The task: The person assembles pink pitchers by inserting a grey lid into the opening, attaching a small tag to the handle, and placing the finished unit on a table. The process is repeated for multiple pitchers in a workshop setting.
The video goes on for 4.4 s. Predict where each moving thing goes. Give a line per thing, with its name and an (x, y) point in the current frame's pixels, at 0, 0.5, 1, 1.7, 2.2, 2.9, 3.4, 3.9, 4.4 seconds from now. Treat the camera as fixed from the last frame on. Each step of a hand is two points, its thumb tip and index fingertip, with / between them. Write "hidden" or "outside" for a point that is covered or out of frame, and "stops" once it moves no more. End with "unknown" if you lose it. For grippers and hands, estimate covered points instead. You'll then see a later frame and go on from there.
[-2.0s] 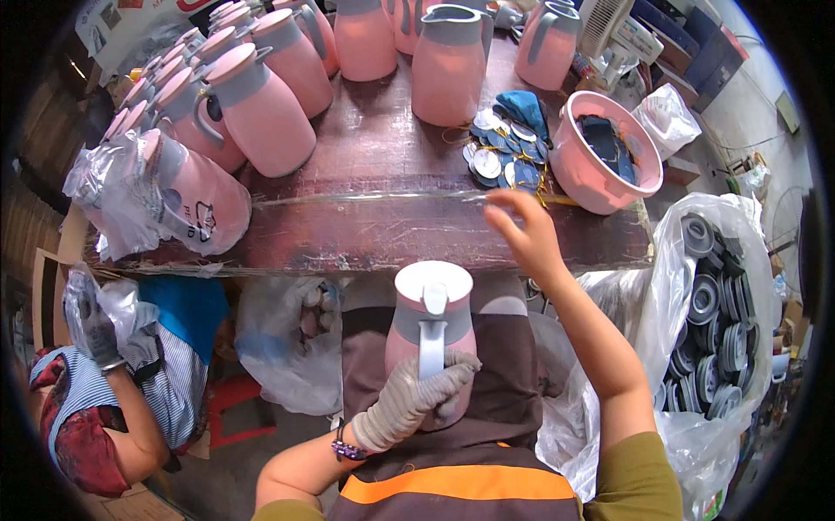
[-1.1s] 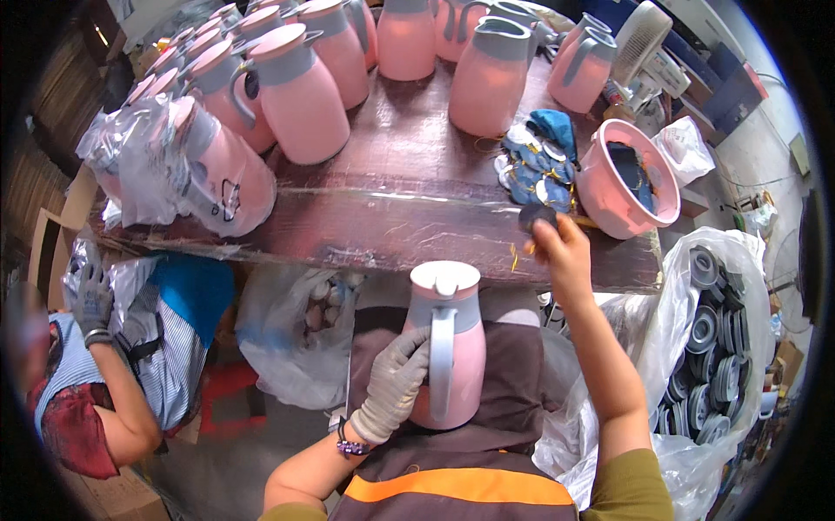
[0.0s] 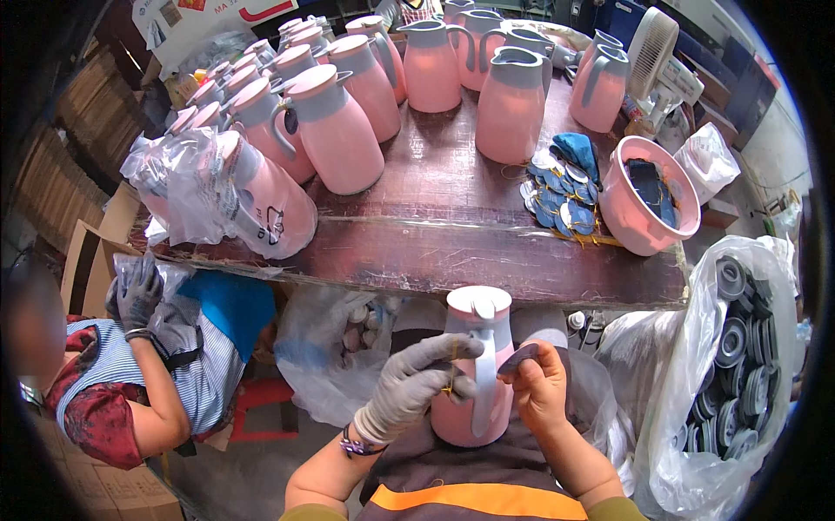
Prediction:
pink pitcher with grey handle: (474, 369) (473, 370) (467, 376) (430, 368) (328, 191) (311, 168) stops
pink pitcher with grey handle: (510, 108) (510, 108) (510, 108) (510, 108) (510, 108) (510, 108) (488, 109) (498, 273) (499, 378)
round tag with gold string: (518, 359) (448, 352) (426, 348) (443, 367) (323, 194) hidden hidden hidden hidden
left hand: (447, 374)/(464, 342) (446, 347)/(445, 320) (420, 348)/(419, 339) (415, 377)/(433, 371) (333, 211)/(327, 208) (392, 275)/(377, 258) (390, 246)/(376, 223) (458, 311)/(463, 310) (464, 391)/(458, 385)
right hand: (525, 363)/(519, 351) (473, 406)/(461, 409) (495, 402)/(476, 406) (448, 461)/(440, 446) (483, 412)/(477, 399) (523, 110)/(525, 72) (514, 106)/(526, 80) (612, 316)/(589, 311) (665, 422)/(673, 421)

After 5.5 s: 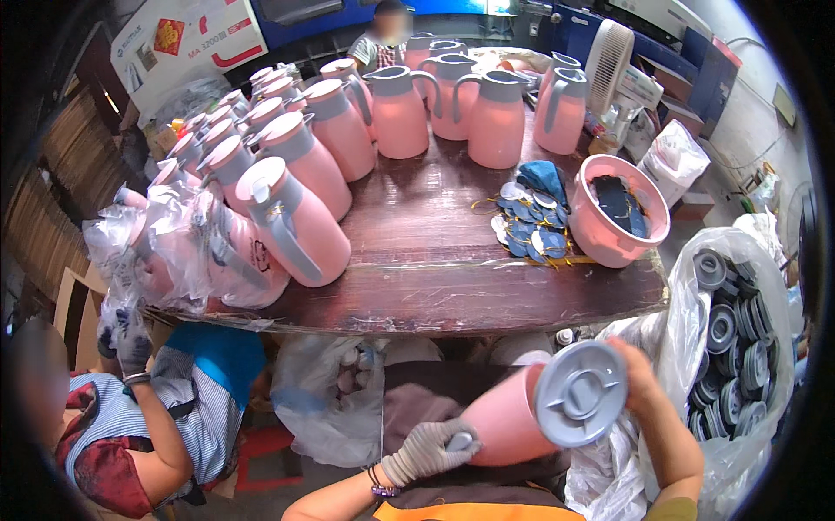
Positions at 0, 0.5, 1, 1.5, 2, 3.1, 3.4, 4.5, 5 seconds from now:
pink pitcher with grey handle: (506, 421) (510, 426) (505, 426) (503, 424) (515, 414) (509, 417) (510, 421) (477, 429) (484, 423)
round grey base lid: (581, 392) (548, 410) (558, 399) (557, 398) (552, 382) (546, 385) (546, 392) (507, 409) (517, 394)
left hand: (474, 445)/(470, 437) (473, 453)/(469, 446) (472, 452)/(466, 444) (469, 447)/(464, 443) (479, 454)/(474, 445) (477, 450)/(469, 444) (480, 451)/(472, 445) (442, 411)/(440, 408) (456, 455)/(453, 447)
right hand: (619, 340)/(603, 348) (549, 406)/(552, 377) (576, 378)/(572, 367) (567, 436)/(562, 400) (551, 413)/(547, 395) (547, 420)/(544, 392) (547, 424)/(543, 398) (517, 460)/(505, 439) (520, 436)/(511, 414)

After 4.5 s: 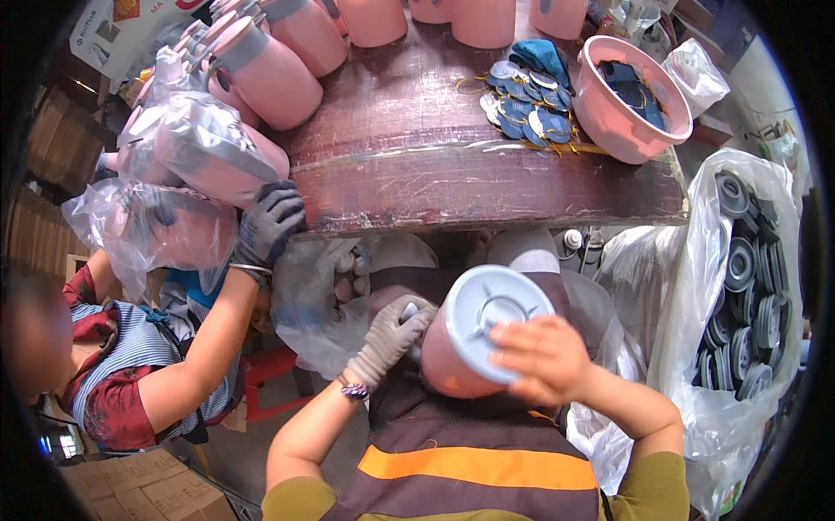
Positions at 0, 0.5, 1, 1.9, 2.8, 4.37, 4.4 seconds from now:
pink pitcher with grey handle: (472, 341) (480, 335) (487, 336) (454, 332) (501, 324) (439, 364) (438, 363)
round grey base lid: (500, 322) (513, 304) (527, 297) hidden hidden hidden hidden
pink top lid with grey lever: hidden hidden hidden hidden (547, 301) (467, 377) (470, 361)
left hand: (430, 320)/(430, 316) (445, 373)/(441, 364) (421, 403)/(430, 381) (406, 353)/(404, 324) (499, 368)/(489, 341) (493, 294)/(493, 287) (484, 291)/(483, 283)
right hand: (510, 387)/(496, 360) (515, 357)/(505, 329) (533, 336)/(526, 311) (555, 324)/(554, 317) (547, 354)/(569, 330) (469, 434)/(439, 420) (476, 413)/(449, 393)

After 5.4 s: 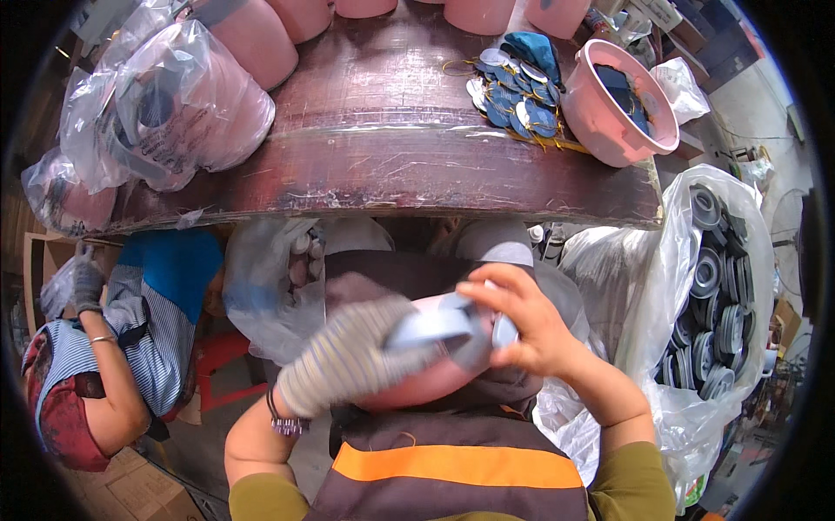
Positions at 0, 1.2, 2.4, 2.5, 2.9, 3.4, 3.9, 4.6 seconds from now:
pink pitcher with grey handle: (431, 352) (429, 284) (429, 289) (430, 289) (429, 290) (427, 289) (432, 292) (438, 306)
round tag with gold string: hidden (552, 124) (563, 164) (518, 211) (444, 289) (382, 275) (425, 304) (489, 264)
pink top lid with grey lever: (496, 326) (437, 208) (431, 208) (431, 208) (441, 210) (435, 206) (452, 208) (467, 227)
left hand: (434, 345)/(428, 322) (447, 297)/(458, 290) (392, 273)/(427, 282) (396, 282)/(420, 278) (421, 291)/(427, 280) (371, 285)/(382, 290) (408, 327)/(408, 312) (441, 356)/(438, 339)
right hand: (483, 382)/(462, 303) (562, 128)/(564, 123) (574, 161)/(569, 152) (538, 207)/(533, 189) (444, 294)/(445, 264) (489, 336)/(463, 327) (432, 324)/(430, 291) (499, 256)/(485, 234)

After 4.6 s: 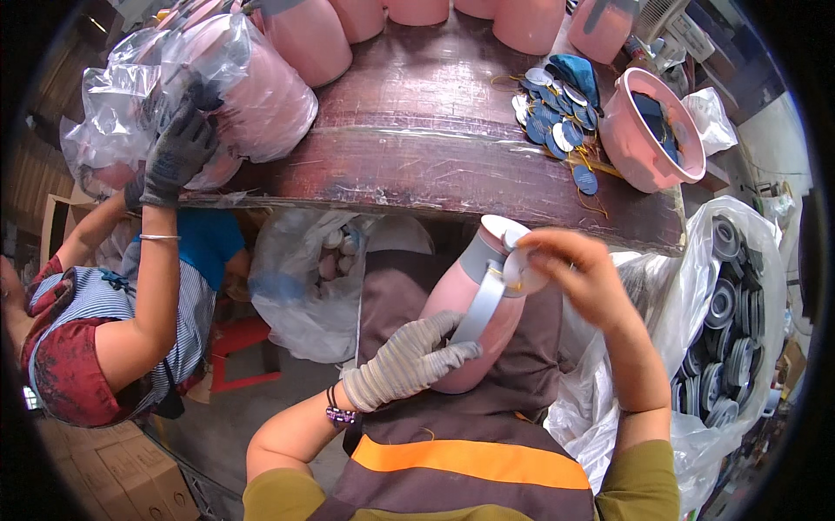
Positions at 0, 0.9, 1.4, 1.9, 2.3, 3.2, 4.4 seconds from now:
pink pitcher with grey handle: (472, 306) (442, 308) (458, 314) (474, 311) (470, 320) (254, 111) (287, 122)
round tag with gold string: (524, 270) (539, 284) (527, 305) (518, 335) (566, 268) (264, 96) (342, 154)
pink top lid with grey lever: (506, 234) (438, 228) (471, 242) (491, 244) (503, 253) (208, 33) (238, 61)
left hand: (472, 353)/(469, 338) (460, 361)/(460, 343) (467, 368)/(465, 336) (472, 332)/(473, 299) (463, 318)/(448, 309) (234, 139)/(232, 136) (299, 169)/(277, 145)
right hand: (534, 263)/(523, 242) (554, 298)/(544, 283) (551, 301)/(536, 292) (538, 347)/(522, 341) (582, 281)/(568, 271) (514, 317)/(503, 298) (350, 149)/(336, 147)

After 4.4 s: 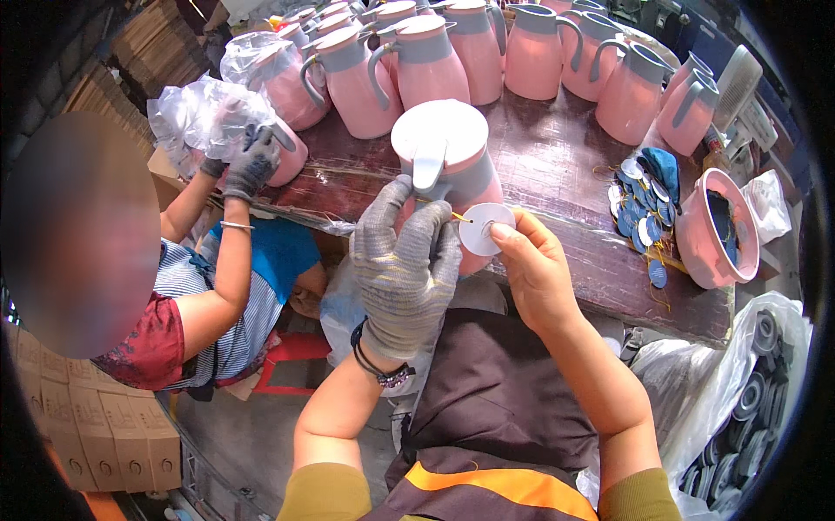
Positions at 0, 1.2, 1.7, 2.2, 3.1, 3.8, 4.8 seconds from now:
pink pitcher with grey handle: (446, 189) (435, 178) (311, 126) stops
pink pitcher with grey handle: (631, 96) (631, 96) (631, 96) (631, 95) (569, 333) (558, 372) (557, 370)
round tag with gold string: (487, 229) (439, 199) (311, 108) (311, 108) hidden hidden hidden
pink top lid with grey lever: (440, 133) (408, 116) (284, 77) (284, 77) (284, 77) hidden hidden
left hand: (447, 232)/(437, 208) (412, 193)/(409, 187) (359, 162)/(333, 153) (390, 206)/(381, 191) (511, 334)/(513, 314) (519, 378)/(520, 352) (515, 375)/(516, 351)
right hand: (498, 228)/(482, 221) (510, 236)/(503, 231) (573, 244)/(569, 239) (653, 75)/(653, 49) (728, 409)/(739, 404) (686, 425)/(697, 425) (688, 421)/(694, 424)

